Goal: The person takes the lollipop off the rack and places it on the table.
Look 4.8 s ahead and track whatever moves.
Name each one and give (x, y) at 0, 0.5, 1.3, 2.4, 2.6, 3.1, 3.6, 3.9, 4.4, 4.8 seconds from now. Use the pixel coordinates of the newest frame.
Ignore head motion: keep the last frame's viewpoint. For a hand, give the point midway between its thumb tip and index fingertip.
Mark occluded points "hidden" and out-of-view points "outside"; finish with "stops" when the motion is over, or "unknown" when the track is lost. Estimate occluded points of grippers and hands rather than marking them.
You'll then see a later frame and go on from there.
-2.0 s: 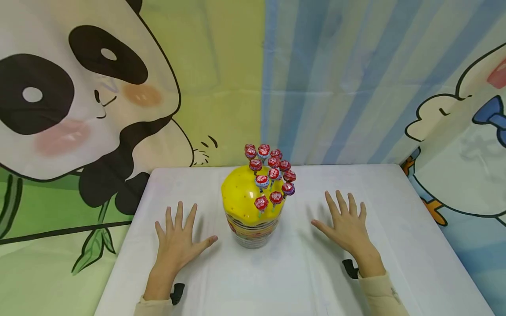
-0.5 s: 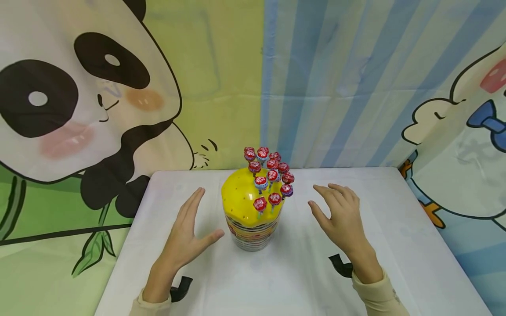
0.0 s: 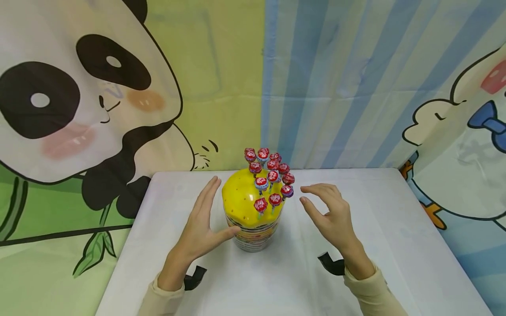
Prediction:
red lollipop with green stick: (289, 179) (289, 179) (288, 181) (303, 172) (311, 171) (317, 168) (311, 170) (307, 175) (304, 181) (303, 181)
left hand: (228, 205) (242, 198) (248, 199) stops
right hand: (300, 196) (292, 190) (284, 189) (298, 182) (306, 181) (314, 178) (310, 178) (306, 182) (303, 187) (303, 188)

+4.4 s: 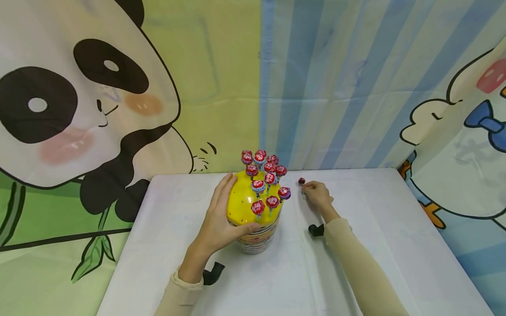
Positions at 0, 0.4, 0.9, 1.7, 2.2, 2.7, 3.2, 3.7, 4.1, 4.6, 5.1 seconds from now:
purple and red lollipop: (285, 193) (285, 193) (285, 193) (285, 193) (285, 193) (284, 195) (283, 195) (290, 190) (298, 186) (314, 176) (315, 176)
right hand: (302, 188) (301, 189) (304, 189) (297, 189) (286, 199) (280, 202) (279, 203) (283, 199) (294, 195) (311, 184) (313, 182)

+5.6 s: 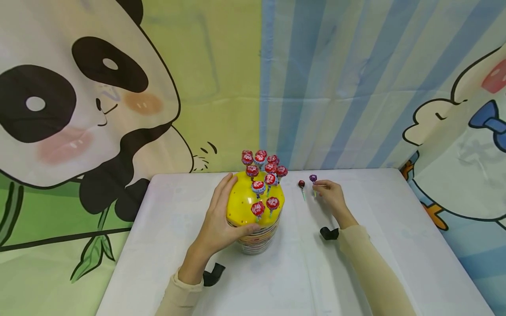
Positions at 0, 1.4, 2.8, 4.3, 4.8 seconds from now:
red lollipop: (273, 204) (273, 204) (273, 204) (275, 200) (293, 185)
right hand: (313, 186) (310, 189) (279, 206) (272, 209) (289, 196)

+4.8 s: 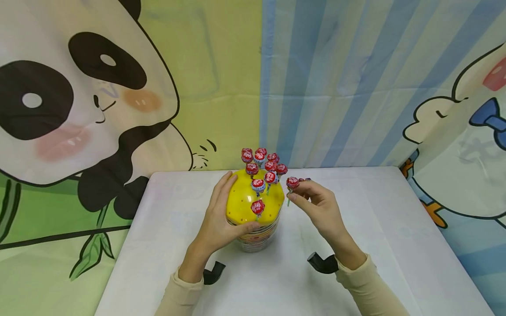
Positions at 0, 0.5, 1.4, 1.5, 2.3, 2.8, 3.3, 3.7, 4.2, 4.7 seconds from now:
red lollipop: (293, 183) (310, 175) (316, 178) stops
right hand: (289, 195) (308, 185) (316, 186) (316, 186) (316, 187) (315, 182) (298, 176) (285, 177) (278, 177) (283, 169)

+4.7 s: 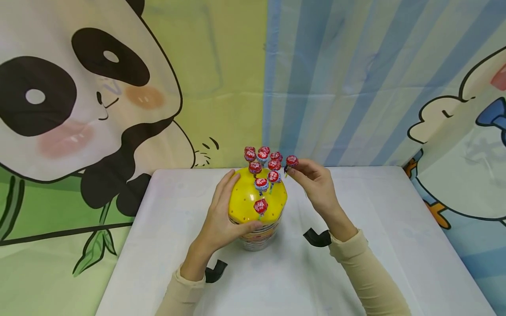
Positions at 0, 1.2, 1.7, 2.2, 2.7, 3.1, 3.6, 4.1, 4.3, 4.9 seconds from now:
red and brown lollipop: (292, 162) (332, 164) (330, 174) (325, 178) stops
right hand: (287, 169) (331, 171) (330, 181) (327, 186) (326, 186) (327, 186) (327, 186) (326, 184) (318, 178) (285, 184)

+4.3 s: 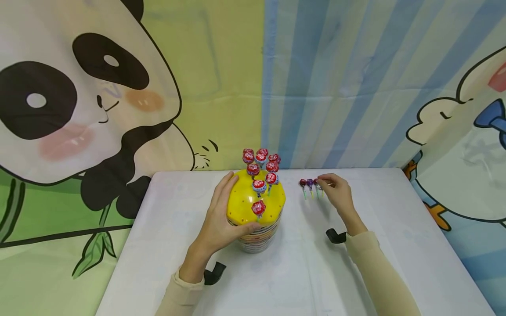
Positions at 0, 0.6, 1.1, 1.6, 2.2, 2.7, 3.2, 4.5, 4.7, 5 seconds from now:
blue and red lollipop: (272, 179) (272, 179) (271, 179) (270, 178) (285, 173) (306, 166) (326, 164) (331, 183) stops
right hand: (317, 179) (284, 186) (270, 191) (270, 189) (282, 184) (303, 178) (325, 174) (333, 189) stops

